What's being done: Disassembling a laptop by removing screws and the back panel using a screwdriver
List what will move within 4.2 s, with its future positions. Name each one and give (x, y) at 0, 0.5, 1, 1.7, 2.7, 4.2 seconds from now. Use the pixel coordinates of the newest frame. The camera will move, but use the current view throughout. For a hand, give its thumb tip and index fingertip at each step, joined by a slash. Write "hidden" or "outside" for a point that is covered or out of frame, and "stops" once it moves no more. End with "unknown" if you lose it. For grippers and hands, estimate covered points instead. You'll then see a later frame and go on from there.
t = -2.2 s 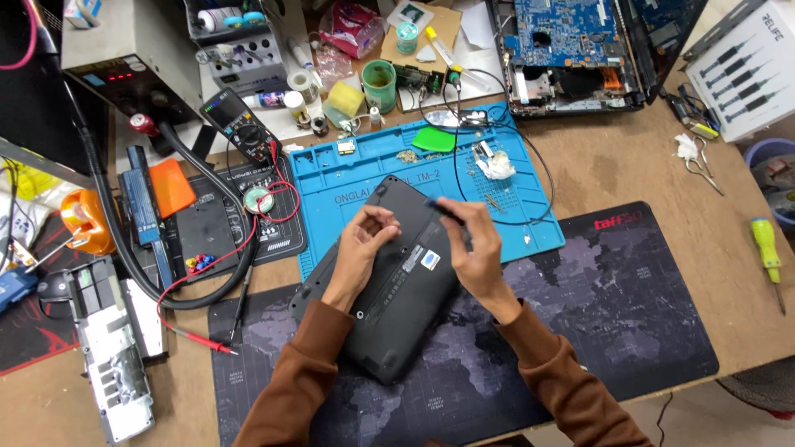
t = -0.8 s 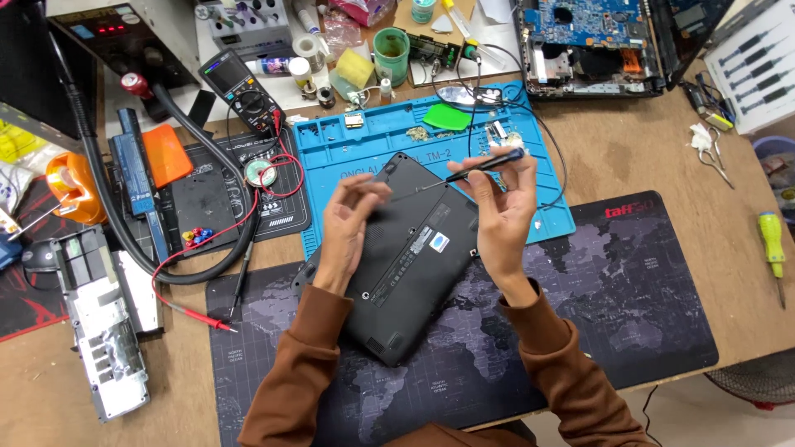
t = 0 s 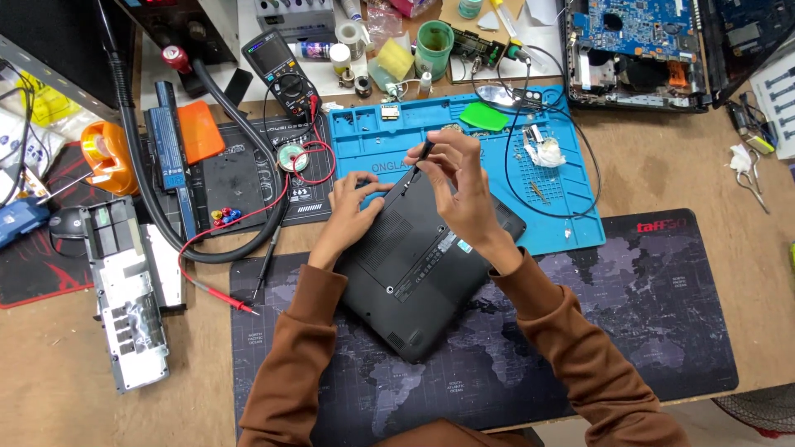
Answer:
precision screwdriver with black and blue handle: (417, 164) (414, 161) (409, 165) (407, 171) (464, 175) (485, 192)
left hand: (382, 202)/(394, 190) (371, 204)/(394, 189) (368, 207)/(394, 189) (362, 212)/(387, 193) (403, 166)/(410, 161) (441, 108)/(443, 105)
right hand: (424, 159)/(432, 131) (416, 152)/(424, 127) (414, 155)/(419, 134) (412, 159)/(415, 144) (474, 179)/(465, 171) (480, 192)/(477, 187)

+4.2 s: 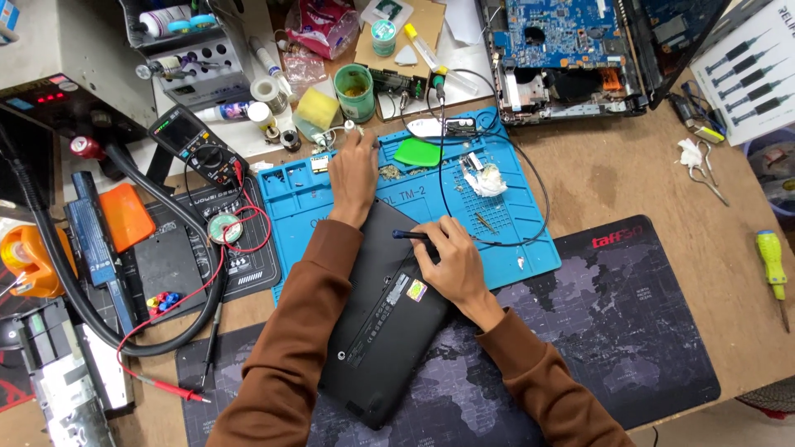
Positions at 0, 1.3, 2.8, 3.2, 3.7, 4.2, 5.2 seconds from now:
black laptop: (375, 310) (375, 310) (375, 310) (374, 308) (379, 279) (368, 286) (368, 286)
precision screwdriver with black and blue handle: (422, 237) (344, 283) (227, 359) (281, 317) (286, 339) (262, 365) (257, 365)
left hand: (372, 149)/(373, 147) (235, 307)/(240, 312) (289, 365)/(266, 334) (300, 349)/(272, 336) (283, 287)/(274, 283) (255, 356)/(258, 320) (285, 361)/(279, 352)
right hand: (417, 238)/(414, 234) (340, 282)/(349, 270) (240, 356)/(234, 340) (294, 312)/(311, 290) (293, 339)/(298, 312) (269, 364)/(255, 354) (256, 376)/(252, 360)

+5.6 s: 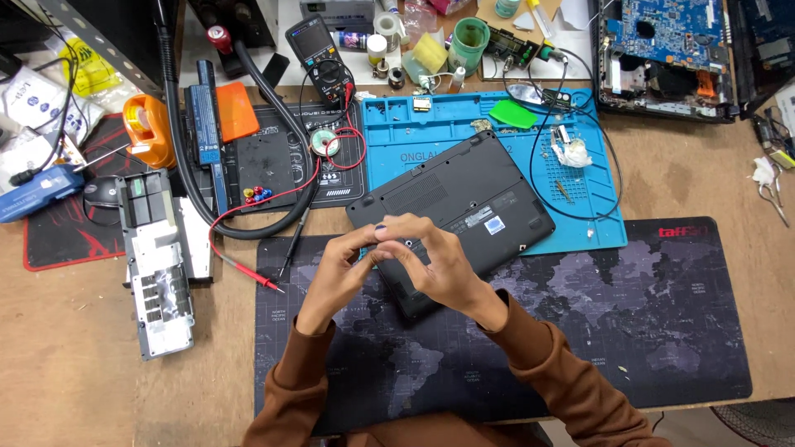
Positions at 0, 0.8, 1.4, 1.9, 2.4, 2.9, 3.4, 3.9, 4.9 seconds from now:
precision screwdriver with black and blue handle: (379, 236) (480, 191) (517, 178) (519, 179) (519, 179) (520, 180) (522, 179) (600, 197) (627, 209)
left hand: (394, 253)/(393, 253) (467, 253)/(470, 210) (473, 137)/(473, 131) (471, 112)/(472, 107) (463, 110)/(471, 108) (461, 110)/(461, 111) (452, 160)/(460, 157) (477, 212)/(480, 202) (527, 228)/(526, 220)
right hand: (380, 244)/(376, 236) (474, 195)/(472, 168) (512, 183)/(515, 172) (518, 184)/(519, 177) (520, 184)/(520, 177) (519, 184)/(521, 177) (520, 183)/(521, 174) (614, 193)/(633, 186) (652, 203)/(662, 195)

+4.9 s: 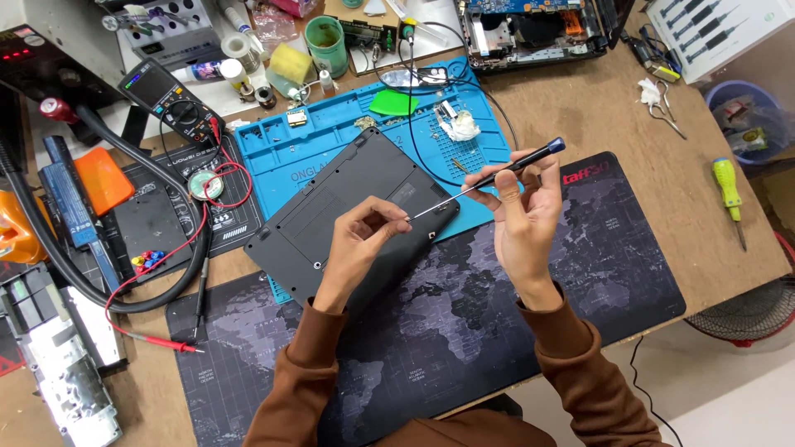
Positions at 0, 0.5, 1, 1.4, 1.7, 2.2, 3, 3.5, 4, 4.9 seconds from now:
precision screwdriver with black and blue handle: (489, 180) (491, 184) (456, 214) (451, 214) (456, 215) (452, 215) (453, 209) (443, 212) (448, 213) (437, 241)
left hand: (410, 222)/(406, 214) (423, 239)/(410, 189) (421, 244)/(423, 218) (424, 247)/(432, 225) (427, 255)/(435, 229) (424, 254)/(431, 228) (427, 253)/(434, 229) (428, 253)/(435, 229) (428, 252)/(435, 228) (338, 168)/(328, 157)
right hand: (508, 170)/(517, 157) (497, 187)/(550, 146) (458, 220)/(475, 200) (450, 221)/(473, 204) (444, 223)/(471, 211) (442, 217)/(469, 209) (446, 210)/(464, 199) (436, 220)/(450, 209) (442, 220)/(456, 209) (427, 252)/(434, 245)

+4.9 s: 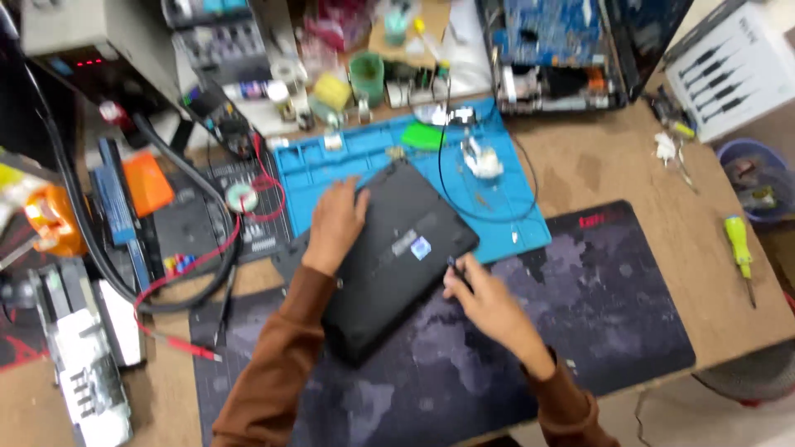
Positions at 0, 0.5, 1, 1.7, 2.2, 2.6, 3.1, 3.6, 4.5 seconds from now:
black laptop: (380, 258) (376, 253) (377, 262) (396, 279) stops
precision screwdriver with black and blue handle: (457, 272) (446, 276) (459, 247) (444, 218) (450, 194) (482, 166) (464, 170) (460, 167) (451, 170)
left hand: (368, 193)/(358, 181) (373, 180)/(352, 199) (340, 200)/(330, 208) (325, 235)/(315, 244) (325, 230)/(312, 251) (364, 186)/(357, 189) (384, 138)/(383, 130) (386, 135)/(384, 132) (359, 155)/(366, 149)
right hand: (447, 281)/(454, 275) (430, 280)/(443, 278) (434, 252)/(458, 238) (428, 224)/(435, 223) (439, 196)/(440, 199) (492, 156)/(480, 159) (476, 163)/(468, 166) (472, 160)/(464, 164) (469, 162)/(463, 166)

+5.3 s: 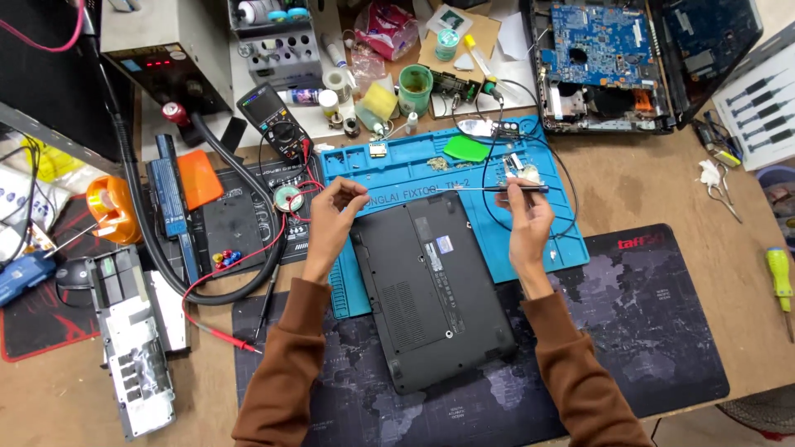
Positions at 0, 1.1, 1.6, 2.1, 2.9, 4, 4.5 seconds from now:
precision screwdriver with black and blue handle: (497, 189) (420, 209) (416, 215) (373, 191) (338, 201) (495, 181) (526, 211)
left hand: (367, 194)/(365, 192) (351, 232)/(349, 223) (351, 243)/(348, 233) (364, 240)/(342, 209) (364, 239)/(350, 220) (363, 236)/(354, 219) (420, 224)/(411, 203)
right hand: (514, 186)/(509, 182) (445, 199)/(450, 193) (438, 204)/(443, 200) (378, 189)/(394, 162) (340, 194)/(337, 173) (496, 179)/(534, 154) (531, 204)/(558, 174)

